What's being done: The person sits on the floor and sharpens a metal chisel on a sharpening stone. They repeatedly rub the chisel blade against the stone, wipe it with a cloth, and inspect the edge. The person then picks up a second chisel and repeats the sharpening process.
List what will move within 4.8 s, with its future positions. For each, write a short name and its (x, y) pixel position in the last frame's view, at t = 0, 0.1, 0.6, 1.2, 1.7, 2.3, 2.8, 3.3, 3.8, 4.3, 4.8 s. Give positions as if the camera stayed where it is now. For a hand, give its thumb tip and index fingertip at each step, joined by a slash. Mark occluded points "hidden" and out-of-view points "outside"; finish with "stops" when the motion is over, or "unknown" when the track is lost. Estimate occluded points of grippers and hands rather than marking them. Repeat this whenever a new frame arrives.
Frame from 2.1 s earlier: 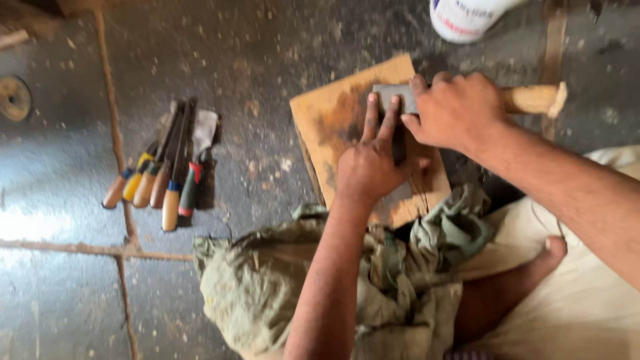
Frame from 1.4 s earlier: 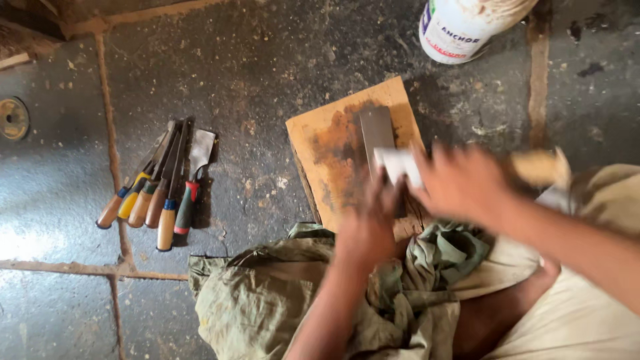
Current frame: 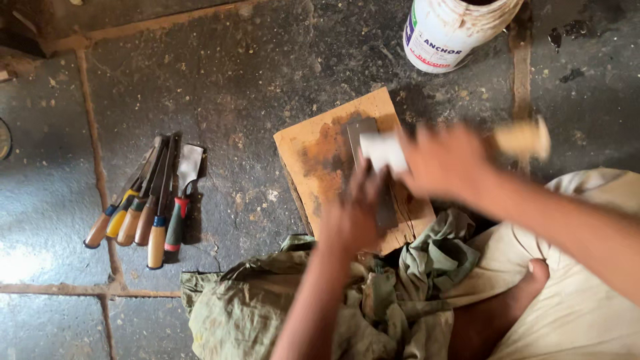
wide chisel with pale wooden handle: (454, 144) (451, 89) (503, 206) (532, 311) (468, 212) (471, 176) (476, 166) (468, 169) (463, 157) (446, 119) (443, 117)
left hand: (382, 213)/(383, 157) (401, 180)/(372, 114) (393, 304)/(385, 267) (341, 277)/(341, 269) (398, 269)/(394, 232) (397, 232)/(391, 181) (393, 226)/(386, 178) (394, 244)/(385, 180) (410, 225)/(379, 154) (406, 197)/(358, 138) (407, 185)/(354, 122)
right hand: (403, 175)/(409, 130) (396, 131)/(417, 98) (476, 227)/(489, 192) (600, 318)/(479, 299) (417, 212)/(432, 165) (412, 190)/(411, 146) (407, 191)/(410, 146) (407, 198)/(404, 149) (401, 189)/(398, 140) (389, 150)/(391, 105) (383, 143)/(394, 103)

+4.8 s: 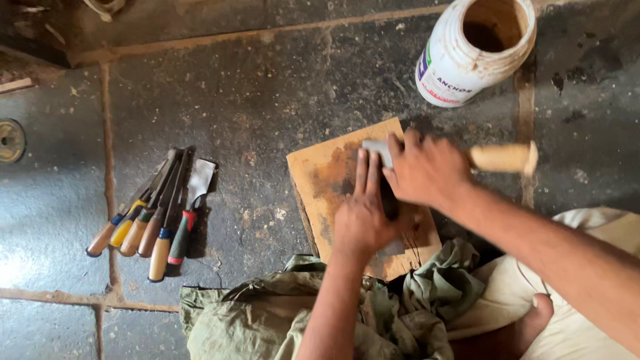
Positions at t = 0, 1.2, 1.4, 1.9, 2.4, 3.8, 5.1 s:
wide chisel with pale wooden handle: (449, 157) (464, 187) (465, 184) (469, 210) (478, 238) (477, 178) (495, 224)
left hand: (417, 217)/(368, 157) (411, 255)/(389, 194) (420, 245)/(385, 190) (426, 276)/(392, 213) (436, 318)/(396, 244) (432, 233)/(398, 175) (445, 304)/(408, 234)
right hand: (393, 177)/(403, 141) (413, 204)/(410, 163) (410, 199)/(410, 159) (410, 228)/(409, 183) (421, 257)/(413, 213) (417, 197)/(419, 156) (431, 247)/(425, 201)

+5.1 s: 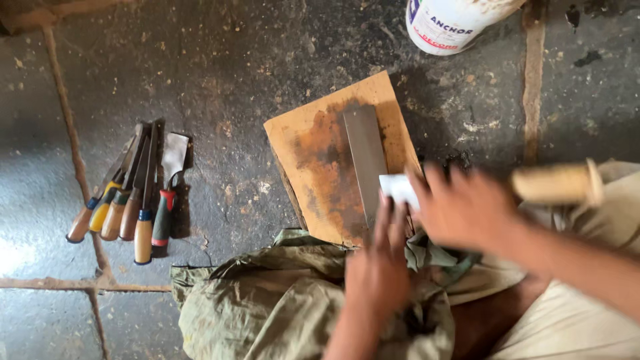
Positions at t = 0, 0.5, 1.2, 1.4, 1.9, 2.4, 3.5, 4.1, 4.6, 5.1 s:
wide chisel with pale wooden handle: (490, 188) (498, 199) (476, 119) (483, 127) (452, 115) (459, 107) (470, 114) (467, 122) (456, 108) (449, 91)
left hand: (432, 272)/(395, 202) (432, 287)/(403, 209) (414, 205)/(380, 134) (417, 204)/(385, 146) (405, 190)/(362, 126) (411, 192)/(367, 118) (416, 196)/(372, 127) (415, 209)/(377, 144) (403, 191)/(364, 119) (405, 165)/(361, 100)
right hand: (420, 214)/(416, 164) (422, 214)/(422, 166) (400, 151)/(406, 104) (409, 160)/(417, 114) (385, 141)/(394, 104) (393, 131)/(407, 97) (396, 142)/(402, 94) (402, 157)/(405, 114) (385, 138)/(397, 92) (379, 122)/(394, 79)

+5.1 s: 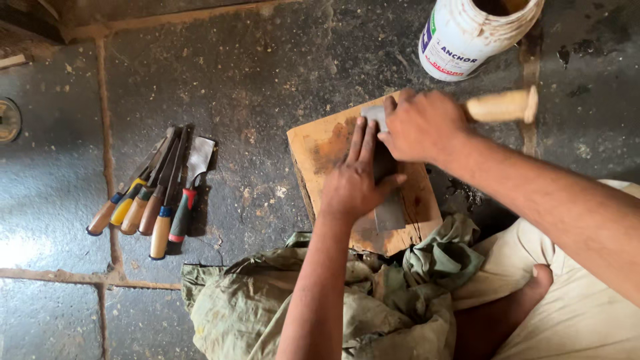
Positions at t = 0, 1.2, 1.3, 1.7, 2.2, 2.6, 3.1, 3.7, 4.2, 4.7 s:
wide chisel with pale wooden handle: (449, 112) (459, 120) (472, 169) (487, 200) (488, 196) (481, 184) (486, 200) (464, 152) (478, 198) (469, 146)
left hand: (408, 176)/(370, 116) (398, 186)/(375, 126) (404, 228)/(387, 168) (432, 298)/(408, 235) (438, 277)/(409, 212) (437, 256)/(393, 204) (441, 276)/(399, 214) (440, 207)/(388, 148) (444, 267)/(418, 204) (437, 212)/(396, 159)
right hand: (385, 137)/(399, 100) (392, 145)/(407, 108) (405, 188)/(413, 147) (436, 224)/(422, 203) (424, 217)/(420, 180) (413, 212)/(414, 167) (417, 221)/(419, 177) (417, 168)/(419, 149) (429, 209)/(413, 169) (417, 166)/(419, 146)

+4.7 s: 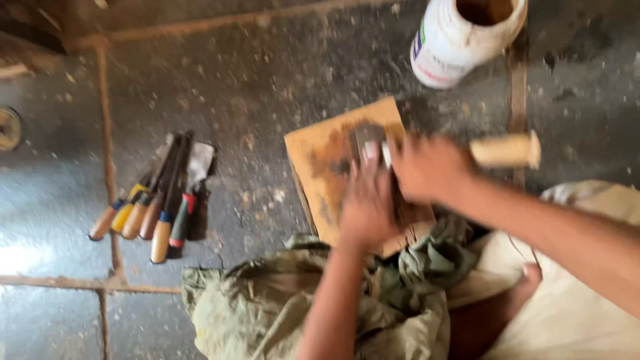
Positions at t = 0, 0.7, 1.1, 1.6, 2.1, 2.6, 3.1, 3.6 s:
wide chisel with pale wooden handle: (452, 152) (469, 208) (458, 173) (450, 155) (448, 140) (449, 147) (446, 137) (451, 152)
left hand: (423, 214)/(384, 164) (421, 292)/(391, 236) (421, 230)/(387, 165) (420, 210)/(379, 149) (414, 198)/(373, 140) (404, 214)/(373, 151) (401, 187)/(370, 127) (390, 202)/(376, 145)
right hand: (405, 171)/(407, 152) (421, 216)/(411, 182) (411, 180)/(405, 150) (407, 163)/(405, 142) (402, 146)/(404, 130) (395, 168)/(403, 145) (386, 154)/(399, 132) (393, 166)/(405, 142)

